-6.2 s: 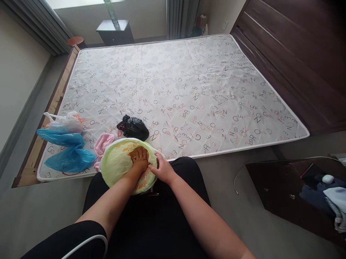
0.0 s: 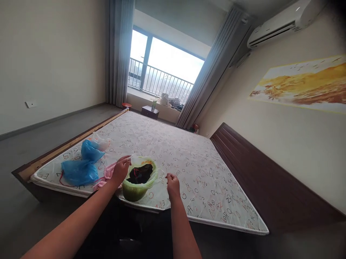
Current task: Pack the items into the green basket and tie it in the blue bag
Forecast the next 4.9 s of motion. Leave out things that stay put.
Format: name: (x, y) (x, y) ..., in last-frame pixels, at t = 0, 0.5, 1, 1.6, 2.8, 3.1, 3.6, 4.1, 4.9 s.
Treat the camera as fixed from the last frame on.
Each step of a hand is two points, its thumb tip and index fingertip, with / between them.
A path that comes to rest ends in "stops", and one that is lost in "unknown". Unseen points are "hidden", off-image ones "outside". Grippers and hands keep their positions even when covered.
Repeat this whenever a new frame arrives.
green plastic basket: (137, 184) (137, 184) (151, 204) (155, 196) (155, 183) stops
white plastic bag with orange print: (141, 175) (138, 180) (150, 179) (156, 175) (159, 185) (161, 194) (159, 198) (162, 198) (161, 195)
black plastic bag bundle: (141, 174) (141, 174) (155, 177) (157, 171) (158, 177) (159, 182) (159, 192) (164, 190) hidden
left hand: (131, 160)/(131, 165) (124, 165)/(127, 167) (134, 156)/(137, 158) (129, 160)/(135, 160) (132, 169)/(134, 175) (152, 172)/(154, 175) (160, 183)/(158, 180) (163, 188)/(163, 181) (166, 195)/(167, 192)
right hand: (168, 174)/(168, 177) (162, 179)/(163, 182) (177, 161)/(176, 163) (184, 171)/(184, 174) (180, 184)/(176, 181) (170, 179)/(165, 167) (160, 185)/(156, 182) (167, 179)/(166, 183) (164, 181)/(164, 184)

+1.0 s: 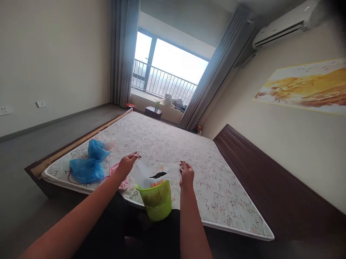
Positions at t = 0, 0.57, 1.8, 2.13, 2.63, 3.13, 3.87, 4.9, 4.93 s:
green plastic basket: (156, 200) (160, 193) (162, 180) stops
white plastic bag with orange print: (155, 176) (161, 172) (163, 183) (167, 191) (164, 195) (167, 195) (166, 192) (166, 189) (166, 189)
black plastic bag bundle: (158, 175) (161, 169) (160, 175) (163, 180) (163, 189) (167, 187) hidden hidden hidden
left hand: (140, 154)/(142, 156) (135, 158)/(141, 158) (137, 167)/(139, 172) (157, 169)/(159, 173) (164, 180)/(163, 178) (168, 186)/(168, 179) (171, 192)/(172, 190) (173, 199)/(172, 204) (173, 198)/(170, 204)
right hand: (182, 160)/(180, 161) (189, 169)/(188, 172) (184, 182)/(180, 179) (175, 177)/(170, 166) (165, 182)/(161, 180) (172, 177)/(171, 181) (169, 178)/(169, 182) (169, 193)/(168, 193) (169, 192)/(168, 193)

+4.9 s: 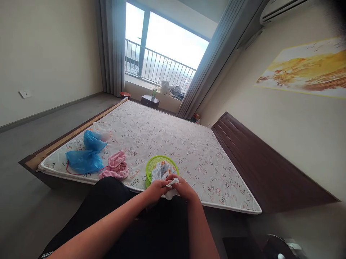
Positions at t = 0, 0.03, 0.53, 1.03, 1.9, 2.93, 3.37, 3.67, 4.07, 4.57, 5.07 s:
left hand: (172, 188)/(171, 193) (172, 187)/(170, 193) (166, 182)/(165, 186) unknown
right hand: (168, 183)/(167, 183) (168, 182)/(167, 182) (174, 176)/(174, 176) (162, 186)/(161, 188) (165, 180)/(164, 183) (162, 182)/(160, 180) (161, 181)/(160, 179) (162, 180)/(160, 178) (161, 180)/(159, 178) (161, 179)/(160, 182) (161, 179)/(162, 182)

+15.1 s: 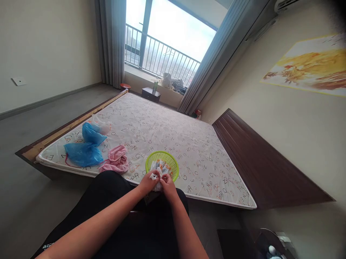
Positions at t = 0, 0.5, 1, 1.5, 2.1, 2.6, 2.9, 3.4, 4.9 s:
white plastic bag with orange print: (161, 173) (160, 173) (160, 173) (160, 172) (159, 173) (159, 175) (160, 174) (161, 174) (139, 141)
left hand: (157, 178)/(158, 178) (156, 178)/(158, 178) (156, 179)/(158, 178) (156, 178)/(158, 178) (159, 176)/(159, 177) (157, 173)/(159, 175) (159, 177)/(161, 178) (159, 176)/(164, 174) (127, 170)/(128, 167)
right hand: (159, 179)/(162, 179) (159, 179)/(162, 179) (159, 179)/(162, 179) (158, 179)/(160, 179) (165, 177)/(163, 178) (163, 176)/(160, 177) (160, 179)/(163, 179) (165, 173)/(164, 170) (147, 156)/(147, 148)

